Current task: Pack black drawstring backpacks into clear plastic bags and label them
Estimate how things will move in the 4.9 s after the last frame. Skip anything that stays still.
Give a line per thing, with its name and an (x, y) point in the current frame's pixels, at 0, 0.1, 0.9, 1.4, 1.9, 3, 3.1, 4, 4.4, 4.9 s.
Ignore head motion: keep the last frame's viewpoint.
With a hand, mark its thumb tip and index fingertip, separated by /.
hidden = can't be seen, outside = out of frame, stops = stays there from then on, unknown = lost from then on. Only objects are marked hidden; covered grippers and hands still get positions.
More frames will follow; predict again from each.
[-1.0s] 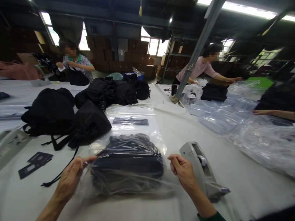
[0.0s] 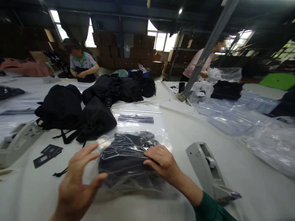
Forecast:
black backpack in clear plastic bag: (130, 165) (132, 164) hidden hidden (133, 167) (126, 163) (125, 161) (126, 156) (125, 154) (127, 158)
piece of clear tape: hidden hidden hidden (240, 204) outside (139, 150) (140, 151) (137, 147) hidden hidden
left hand: (105, 168)/(100, 151) (134, 171)/(132, 152) unknown
right hand: (145, 162)/(144, 157) (145, 163)/(145, 155) (243, 192)/(237, 198) (250, 208)/(245, 211) outside (147, 162)/(148, 157) (148, 163)/(148, 157) (146, 160)/(141, 148) (141, 156)/(141, 155) (141, 165)/(138, 153)

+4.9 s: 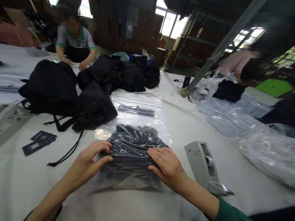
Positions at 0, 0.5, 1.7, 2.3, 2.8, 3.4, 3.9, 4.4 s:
black backpack in clear plastic bag: (134, 157) (138, 162) hidden hidden (139, 166) (128, 172) (127, 163) (126, 155)
piece of clear tape: hidden hidden (220, 188) (229, 209) (234, 214) (109, 157) (109, 151) (110, 146)
right hand: (149, 164)/(146, 152) (136, 170)/(137, 160) (227, 189)/(221, 189) (234, 211)/(224, 211) (232, 216)/(230, 216) (115, 164)/(120, 163) (114, 156)/(119, 154) (116, 153)/(116, 152)

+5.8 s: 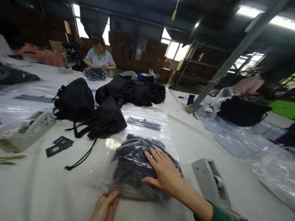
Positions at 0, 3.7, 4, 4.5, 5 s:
black backpack in clear plastic bag: (143, 169) hidden hidden hidden (146, 174)
label strip with yellow backing: hidden outside (0, 129) outside (89, 153)
left hand: (118, 193)/(114, 189) outside outside outside (74, 133)/(85, 127)

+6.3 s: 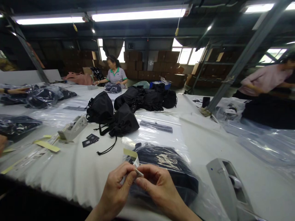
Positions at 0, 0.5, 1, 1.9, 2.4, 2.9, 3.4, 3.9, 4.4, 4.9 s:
black backpack in clear plastic bag: (161, 172) (161, 172) (161, 172) (161, 172) (161, 172) (161, 172) (161, 172) (161, 172) (161, 172) (154, 181)
label strip with yellow backing: (134, 160) (137, 159) (136, 173) (95, 152) (99, 150) stops
white barcode label: hidden hidden (143, 174) (146, 169) (147, 167) (151, 152) (148, 161) (153, 179) (155, 172) (163, 161)
left hand: (135, 172)/(137, 177) (134, 175)/(133, 183) (126, 169)/(123, 181) (110, 158)/(110, 157) unknown
right hand: (135, 178)/(134, 171) (138, 179)/(139, 183) (144, 169)/(146, 177) (152, 162)/(152, 172) (154, 160)/(153, 171) (162, 156)/(155, 155) (160, 166)/(157, 160) (157, 168)/(155, 170) (159, 165)/(160, 170) (168, 153)/(169, 159)

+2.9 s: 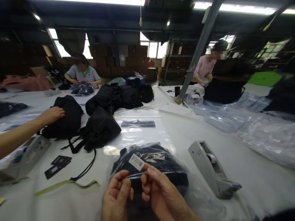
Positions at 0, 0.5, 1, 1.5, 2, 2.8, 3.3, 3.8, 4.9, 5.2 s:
black backpack in clear plastic bag: (150, 171) (150, 171) (150, 171) (150, 171) (147, 177) (150, 169) (152, 171) (150, 169) (153, 175) (151, 170)
white barcode label: (136, 162) (135, 173) (143, 195) (145, 183) (151, 166) (156, 149) (153, 150) (151, 152) (150, 159) (147, 158)
right hand: (148, 167)/(141, 165) (149, 180)/(144, 169) (145, 185)/(144, 187) (147, 177)/(149, 182) (154, 158)/(157, 163) (156, 141)/(159, 148) (153, 141)/(158, 147) (151, 144)/(155, 148) (154, 155)/(155, 158) (152, 158)/(145, 155)

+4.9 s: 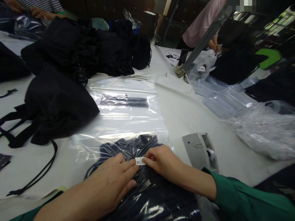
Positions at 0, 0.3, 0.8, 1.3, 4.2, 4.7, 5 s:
black backpack in clear plastic bag: (143, 184) (141, 183) (137, 185) (138, 195) hidden hidden hidden
white barcode label: (140, 161) (137, 164) (140, 159) (143, 169) hidden hidden hidden
black drawstring backpack: (60, 106) (60, 106) (60, 106) (60, 106) (64, 106) (82, 101) (118, 187)
left hand: (136, 180)/(139, 178) (133, 181)/(140, 176) (81, 168)/(80, 159) (104, 206)/(108, 187) (25, 117)/(32, 120) (15, 80)/(28, 84) unknown
right hand: (146, 157)/(147, 161) (145, 178)/(134, 168) (177, 172)/(178, 153) (187, 196)/(175, 166) (56, 97)/(69, 88) unknown

